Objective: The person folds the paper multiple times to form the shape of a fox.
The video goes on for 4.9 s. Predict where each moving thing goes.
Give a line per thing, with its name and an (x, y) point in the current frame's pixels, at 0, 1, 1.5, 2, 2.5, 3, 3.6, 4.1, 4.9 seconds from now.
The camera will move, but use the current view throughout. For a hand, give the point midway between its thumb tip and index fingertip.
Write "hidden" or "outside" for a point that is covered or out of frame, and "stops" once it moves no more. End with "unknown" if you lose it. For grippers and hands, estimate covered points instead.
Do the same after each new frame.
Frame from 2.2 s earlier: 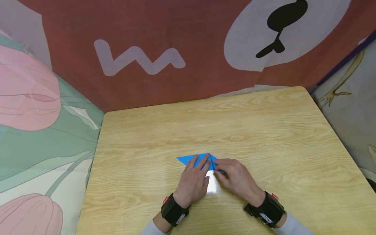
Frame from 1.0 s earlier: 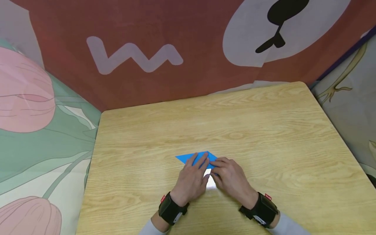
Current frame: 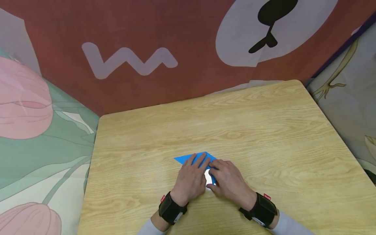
right hand: (210, 181) (212, 172) (210, 155) (209, 154) (213, 154) (215, 155) (216, 155) (217, 156) (219, 157)

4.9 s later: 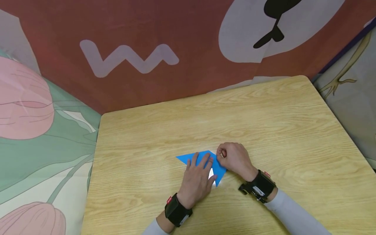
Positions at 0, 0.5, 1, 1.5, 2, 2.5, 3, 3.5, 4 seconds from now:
right hand: (222, 156) (223, 157) (227, 159) (229, 161) (233, 164) (234, 165) (235, 165) (242, 162) (217, 161)

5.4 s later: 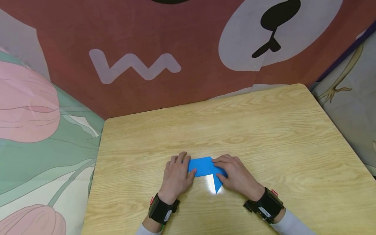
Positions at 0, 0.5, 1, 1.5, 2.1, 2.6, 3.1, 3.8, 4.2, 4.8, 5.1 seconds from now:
blue origami paper: (207, 168) (207, 168) (208, 168) (210, 169) (213, 171) stops
left hand: (195, 164) (194, 164) (194, 162) (201, 164) (210, 168) (213, 174) (216, 178) stops

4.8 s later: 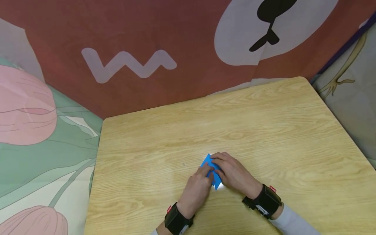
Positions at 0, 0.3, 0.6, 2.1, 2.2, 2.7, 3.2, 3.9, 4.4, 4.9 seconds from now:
left hand: (213, 176) (213, 177) (213, 176) (217, 185) (217, 185) (213, 172) (213, 167) (207, 162) stops

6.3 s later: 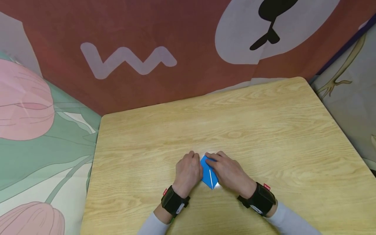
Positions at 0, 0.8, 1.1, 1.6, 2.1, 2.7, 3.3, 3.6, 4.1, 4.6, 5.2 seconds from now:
left hand: (199, 163) (196, 169) (195, 169) (193, 172) (194, 172) (201, 172) (208, 170) (207, 168) (206, 164) (210, 172) (203, 168)
right hand: (210, 164) (211, 164) (210, 164) (211, 165) (211, 165) (211, 164) (214, 164) (214, 165) (216, 163) (216, 172) (223, 171)

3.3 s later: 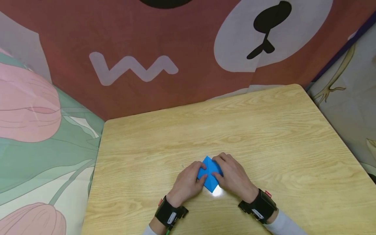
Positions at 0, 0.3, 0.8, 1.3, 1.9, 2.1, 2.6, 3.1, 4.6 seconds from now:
blue origami paper: (210, 174) (209, 172) (208, 169) (209, 171) (209, 173) (209, 173) (209, 172) (210, 166) (210, 167)
left hand: (208, 173) (207, 171) (205, 166) (210, 175) (203, 171) (201, 171) (201, 171) (203, 169) (200, 162)
right hand: (214, 167) (213, 168) (216, 166) (216, 174) (223, 173) (223, 172) (224, 171) (222, 169) (221, 161)

